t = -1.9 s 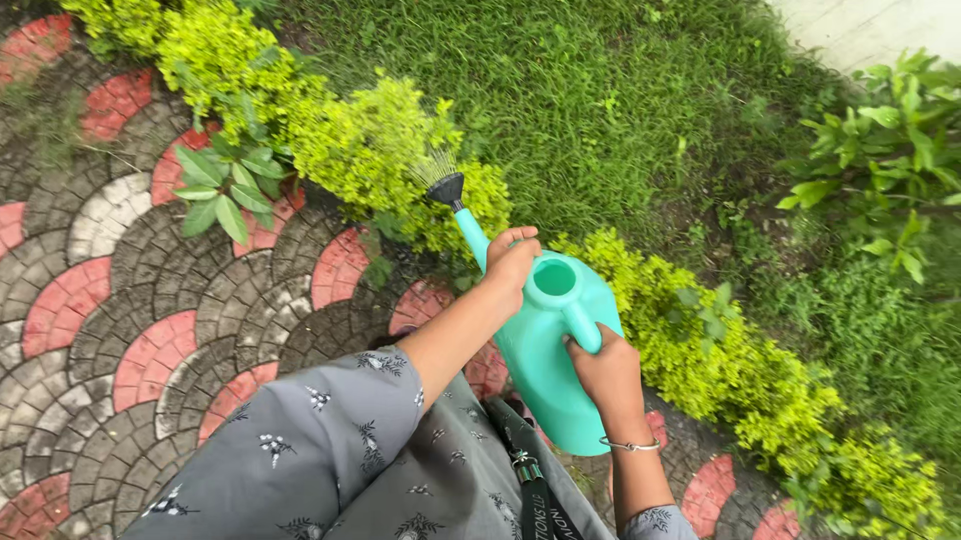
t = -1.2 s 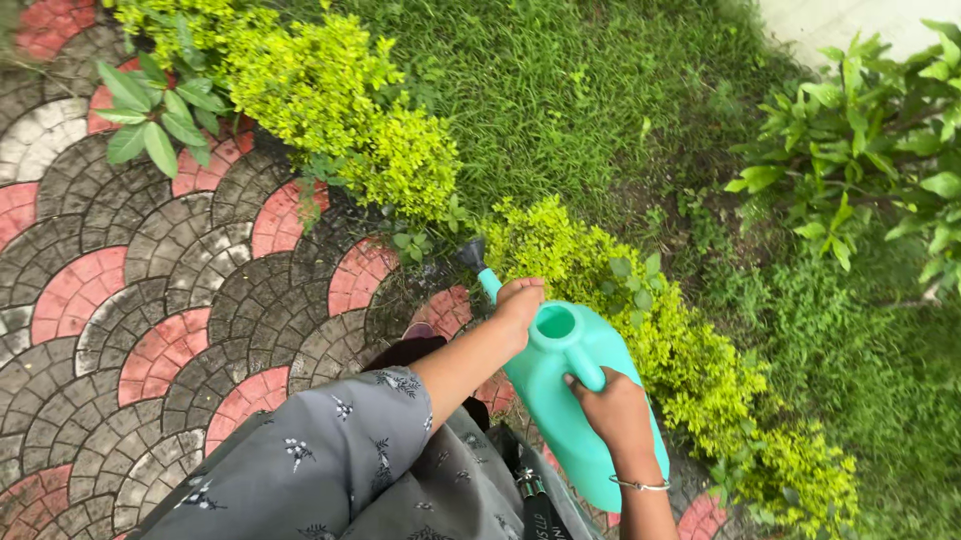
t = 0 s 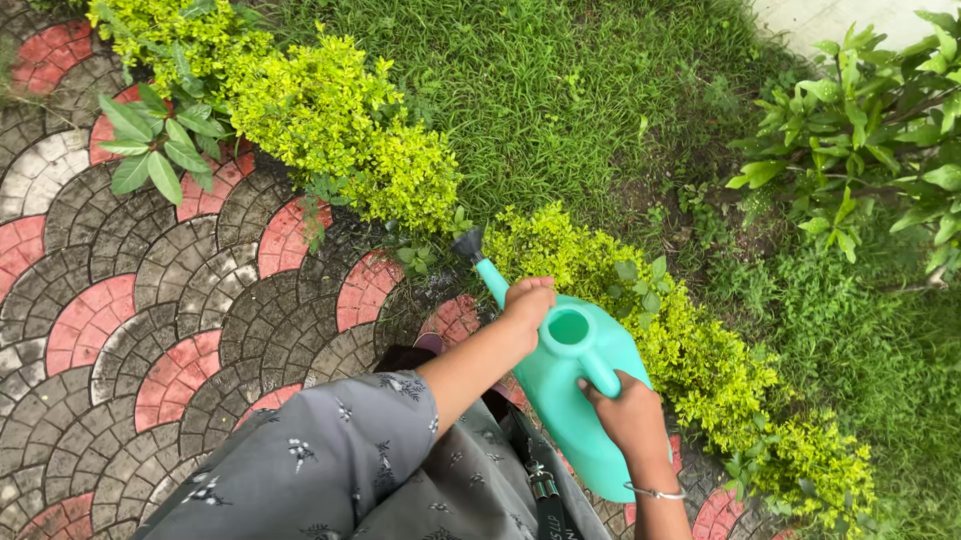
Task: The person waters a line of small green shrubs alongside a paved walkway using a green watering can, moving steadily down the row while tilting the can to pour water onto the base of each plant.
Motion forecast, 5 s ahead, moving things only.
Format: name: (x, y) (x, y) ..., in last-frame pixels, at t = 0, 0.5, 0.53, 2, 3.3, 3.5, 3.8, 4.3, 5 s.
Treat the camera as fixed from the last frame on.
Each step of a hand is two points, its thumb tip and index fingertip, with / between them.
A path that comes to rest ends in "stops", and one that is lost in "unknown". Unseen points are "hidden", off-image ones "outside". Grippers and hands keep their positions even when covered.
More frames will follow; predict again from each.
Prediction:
green plastic watering can: (580, 381) (617, 378) (627, 382) (766, 478) outside outside outside outside outside
left hand: (552, 299)/(552, 283) (587, 300)/(580, 275) (597, 306)/(590, 282) (738, 398)/(730, 383) (825, 451)/(814, 430) (836, 476)/(828, 458) (813, 488)/(808, 473) (845, 493)/(834, 475) outside
right hand: (581, 385)/(598, 387) (630, 388)/(639, 378) (641, 395)/(650, 385) (790, 496)/(793, 490) outside outside outside outside outside

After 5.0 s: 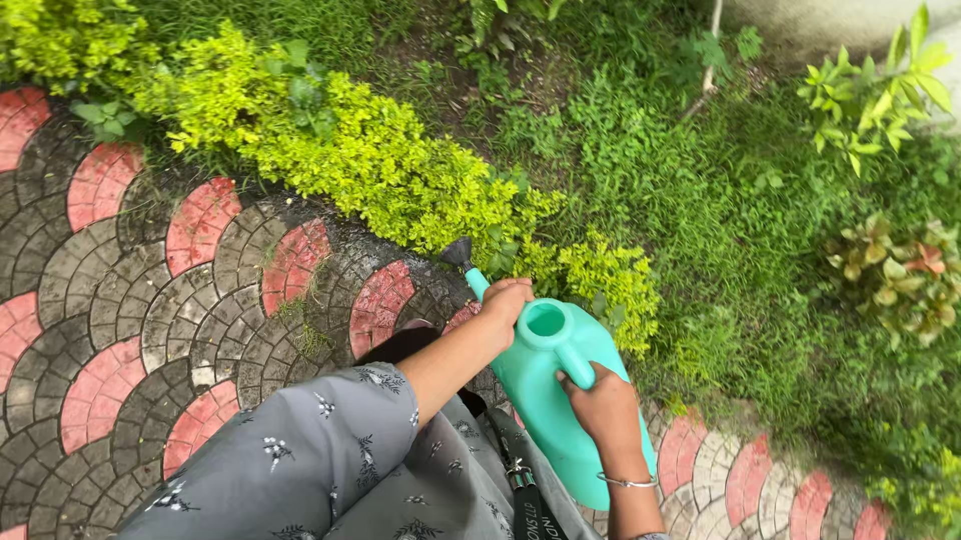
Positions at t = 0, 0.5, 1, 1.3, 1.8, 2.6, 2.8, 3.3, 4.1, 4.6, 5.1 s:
green plastic watering can: (562, 381) (507, 295) (661, 386) (700, 411) (629, 316) (816, 453) (825, 458) (770, 377) (908, 481) (867, 434) (875, 412)
left hand: (531, 295)/(530, 283) (472, 222)/(467, 208) (621, 303)/(615, 290) (647, 325)/(642, 314) (575, 244)/(566, 230) (748, 358)/(743, 347) (752, 366)/(746, 352) (714, 308)/(700, 288) (830, 392)/(824, 386) (781, 359)/(777, 356) (815, 344)/(797, 326)
right hand: (558, 374)/(576, 374) (519, 299)/(536, 298) (674, 386)/(685, 385) (709, 406)/(721, 407) (645, 321)/(658, 320) (840, 453)/(848, 454) (847, 458)/(856, 457) (802, 388)/(808, 387) (931, 484)/(940, 487) (901, 447)/(904, 444) (915, 429)/(912, 422)

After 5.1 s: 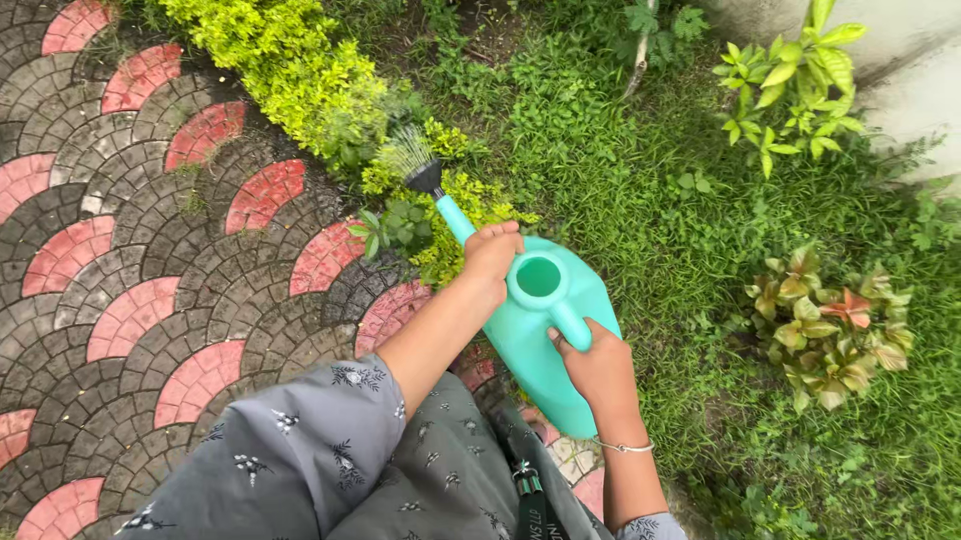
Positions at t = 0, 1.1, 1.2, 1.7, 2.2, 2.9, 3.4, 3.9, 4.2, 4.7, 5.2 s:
green plastic watering can: (547, 326) (654, 429) (643, 399) (675, 426) outside outside outside outside outside outside outside
left hand: (521, 245)/(516, 228) (615, 327)/(612, 317) (605, 307)/(600, 286) (641, 333)/(633, 311) (757, 479)/(752, 485) (740, 466)/(724, 432) outside/(805, 520) outside outside outside outside
right hand: (550, 333)/(567, 336) (671, 438)/(685, 437) (663, 412)/(675, 410) (699, 443)/(710, 441) outside outside outside outside outside outside outside

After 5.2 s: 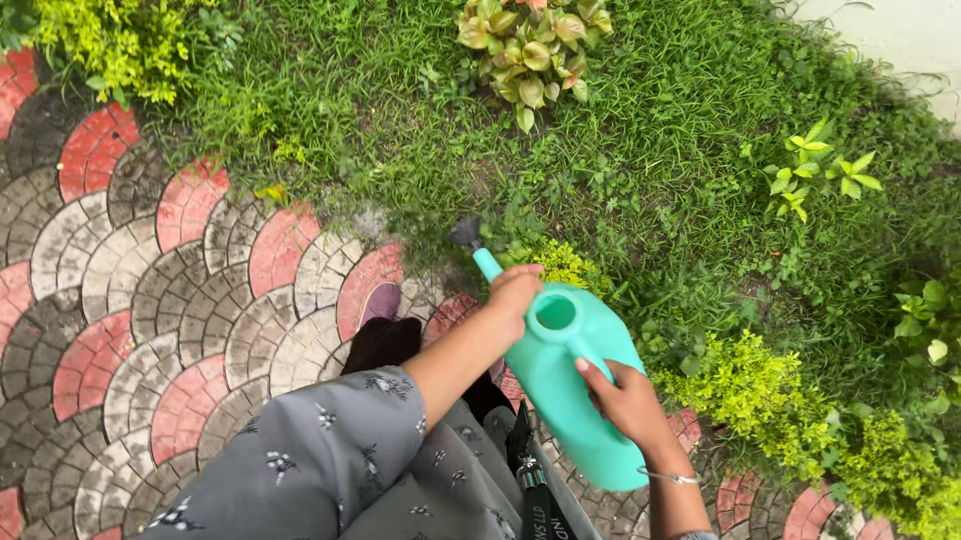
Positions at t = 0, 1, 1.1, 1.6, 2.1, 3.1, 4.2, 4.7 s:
green plastic watering can: (572, 369) (684, 478) (687, 470) (757, 478) outside outside outside outside
left hand: (539, 286)/(542, 270) (666, 386)/(670, 371) (659, 378)/(662, 362) (717, 395)/(710, 375) (758, 448)/(754, 430) (866, 495)/(859, 479) (914, 482)/(903, 470) outside
right hand: (581, 363)/(596, 395) (711, 488)/(717, 492) (710, 478)/(714, 483) (792, 499)/(789, 498) outside outside outside outside

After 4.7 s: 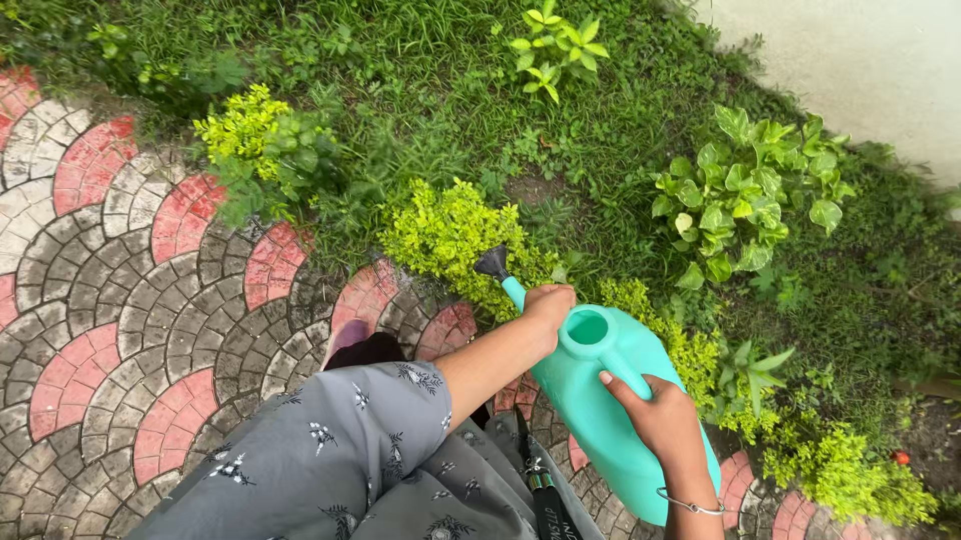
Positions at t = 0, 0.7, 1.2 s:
green plastic watering can: (605, 391) (534, 310) (640, 402)
left hand: (573, 298)/(569, 299) (506, 227)/(505, 213) (618, 305)/(620, 295)
right hand: (607, 379)/(629, 396) (547, 302)/(564, 313) (654, 385)/(668, 410)

